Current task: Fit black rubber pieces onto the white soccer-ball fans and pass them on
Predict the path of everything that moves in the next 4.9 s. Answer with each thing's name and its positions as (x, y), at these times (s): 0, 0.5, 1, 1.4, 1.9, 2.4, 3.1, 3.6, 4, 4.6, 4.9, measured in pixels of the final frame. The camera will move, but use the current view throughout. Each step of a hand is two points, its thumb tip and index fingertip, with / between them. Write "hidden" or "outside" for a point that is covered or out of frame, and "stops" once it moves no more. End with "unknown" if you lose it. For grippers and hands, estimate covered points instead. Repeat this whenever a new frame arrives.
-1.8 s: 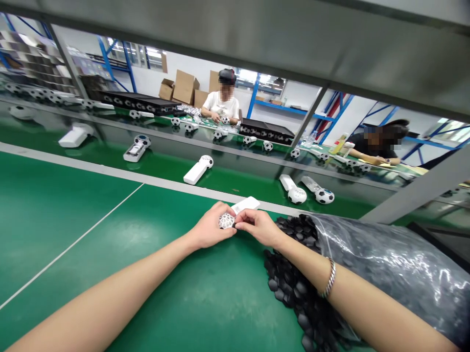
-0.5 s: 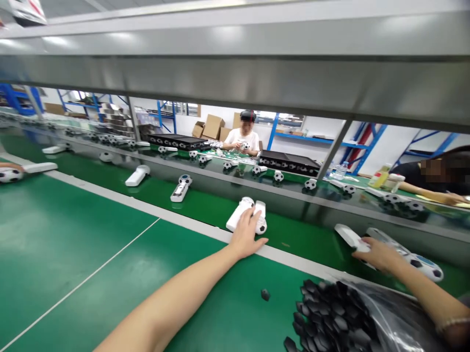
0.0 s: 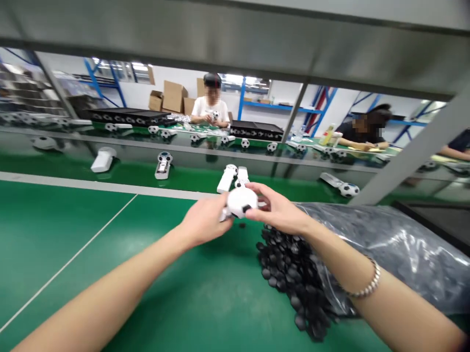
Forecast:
white soccer-ball fan: (239, 202) (208, 235) (212, 233) (214, 234) (217, 244) (218, 245) (219, 245) (220, 242) (207, 254) stops
white soccer-ball fan: (104, 159) (104, 159) (104, 159) (104, 159) (104, 159) (104, 159) (104, 159) (104, 159) (104, 159) (196, 165) (180, 190)
black rubber piece: (242, 225) (242, 225) (242, 225) (240, 236) (238, 252) (240, 253) (233, 254) (231, 250) (232, 257) stops
left hand: (232, 216)/(235, 197) (218, 247)/(216, 224) (222, 244)/(218, 224) (221, 243)/(221, 218) (228, 255)/(228, 225) (228, 255)/(230, 222) (230, 255)/(231, 225) (230, 254)/(234, 228) (223, 209)/(216, 195) (202, 174)/(194, 169) (174, 207)/(170, 186)
right hand: (248, 212)/(246, 191) (246, 225)/(240, 229) (246, 252)/(240, 246) (245, 287)/(236, 284) (242, 257)/(234, 254) (244, 258)/(235, 252) (238, 254)/(236, 256) (237, 253)/(240, 241) (268, 242)/(267, 237) (297, 248)/(281, 244) (288, 245)/(273, 241)

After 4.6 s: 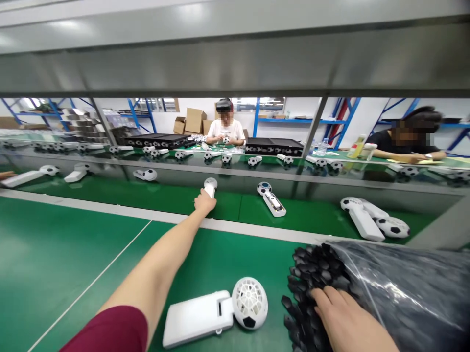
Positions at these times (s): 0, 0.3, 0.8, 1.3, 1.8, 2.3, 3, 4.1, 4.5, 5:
white soccer-ball fan: (217, 313) (217, 313) (229, 307) (242, 293) (241, 294) (244, 296) (241, 297) (254, 292) (255, 294) (252, 290)
white soccer-ball fan: (209, 190) (190, 221) (155, 260) stops
black rubber piece: (249, 322) (249, 322) (248, 317) (244, 305) (241, 305) (241, 308) (242, 306) hidden hidden hidden
left hand: (216, 198)/(207, 192) (183, 241)/(181, 215) (225, 322)/(233, 268) (233, 305)/(267, 284) (269, 339)/(264, 281) (267, 340)/(263, 282) (266, 338)/(262, 283) (258, 337)/(270, 293) (262, 336)/(268, 295) (257, 321)/(264, 291)
right hand: (343, 318)/(316, 304) (328, 314)/(305, 301) (298, 302)/(288, 307) (285, 317)/(274, 316) (273, 334)/(260, 328) (269, 322)/(269, 297) (272, 328)/(270, 327) (282, 316)/(279, 320) (270, 328)/(262, 328) (258, 315)/(271, 310)

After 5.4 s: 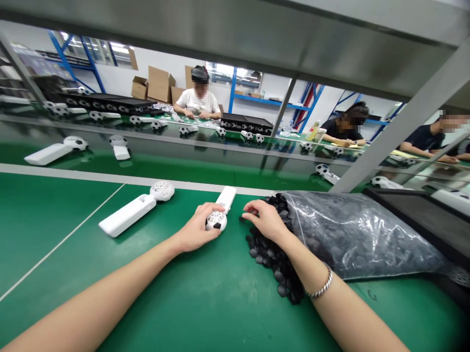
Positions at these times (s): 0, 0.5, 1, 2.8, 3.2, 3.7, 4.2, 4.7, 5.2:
white soccer-ball fan: (221, 210) (222, 211) (224, 215) (224, 167) stops
white soccer-ball fan: (137, 209) (137, 209) (137, 209) (136, 208) (211, 230) (216, 228) (219, 227) (218, 228) (216, 223)
black rubber piece: hidden hidden hidden hidden (239, 226) (230, 234) (229, 235) (229, 232) (218, 230)
left hand: (220, 232)/(227, 214) (224, 235)/(222, 211) (217, 237)/(225, 213) (178, 194)/(167, 171) (216, 239)/(225, 210) (233, 241)/(232, 214) (230, 238)/(232, 214) (224, 239)/(228, 213) (208, 223)/(231, 213)
right hand: (243, 216)/(244, 215) (245, 218)/(242, 221) (225, 232)/(219, 234) unknown

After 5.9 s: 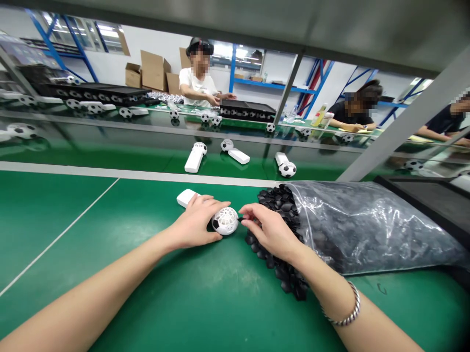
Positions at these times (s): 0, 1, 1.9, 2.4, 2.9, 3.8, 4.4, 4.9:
white soccer-ball fan: (215, 215) (214, 215) (214, 214) (215, 215) (221, 211) (222, 207) (227, 206) (226, 205)
left hand: (220, 234)/(231, 205) (231, 235)/(229, 208) (231, 232)/(228, 208) (231, 231)/(228, 208) (229, 240)/(237, 211) (229, 236)/(234, 211) (227, 228)/(232, 211) (228, 226)/(234, 212)
right hand: (246, 221)/(238, 217) (228, 228)/(228, 209) (230, 231)/(228, 211) (229, 230)/(229, 211) (254, 221)/(254, 220) (238, 227)/(233, 228) (231, 231)/(235, 224) (227, 229)/(235, 222)

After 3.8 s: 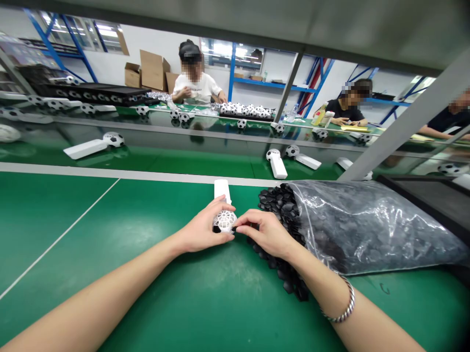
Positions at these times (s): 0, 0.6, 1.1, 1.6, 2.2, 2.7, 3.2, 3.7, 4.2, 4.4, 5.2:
white soccer-ball fan: (223, 207) (221, 212) (221, 209) (220, 204) (235, 210) (237, 211) (235, 213) (232, 168) (328, 160) stops
left hand: (230, 237)/(235, 212) (229, 228)/(233, 212) (229, 226)/(235, 212) (224, 227)/(226, 205) (222, 230)/(226, 207) (220, 229)/(227, 207) (225, 227)/(228, 209) (227, 176)/(223, 166) (240, 138)/(229, 127) (235, 133)/(226, 120) (252, 153)/(247, 139)
right hand: (239, 227)/(234, 229) (232, 232)/(236, 224) (228, 229)/(236, 223) (244, 221)/(239, 218) (243, 217)/(239, 218) (236, 224)/(227, 224) (228, 221)/(231, 220) (236, 205)/(236, 201) (231, 210)/(242, 174) (225, 219)/(230, 182) (242, 203)/(239, 175)

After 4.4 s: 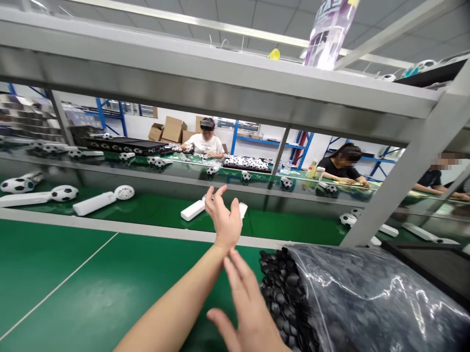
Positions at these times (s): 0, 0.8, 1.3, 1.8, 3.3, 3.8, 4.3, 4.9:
white soccer-ball fan: (104, 199) (104, 199) (104, 199) (104, 199) hidden hidden hidden (217, 295)
left hand: (237, 200)/(230, 188) (252, 216)/(248, 203) (267, 227)/(264, 209) (269, 228)/(265, 208) unknown
right hand: (222, 301)/(230, 256) (242, 282)/(240, 250) (263, 263)/(265, 263) (259, 268)/(265, 264) unknown

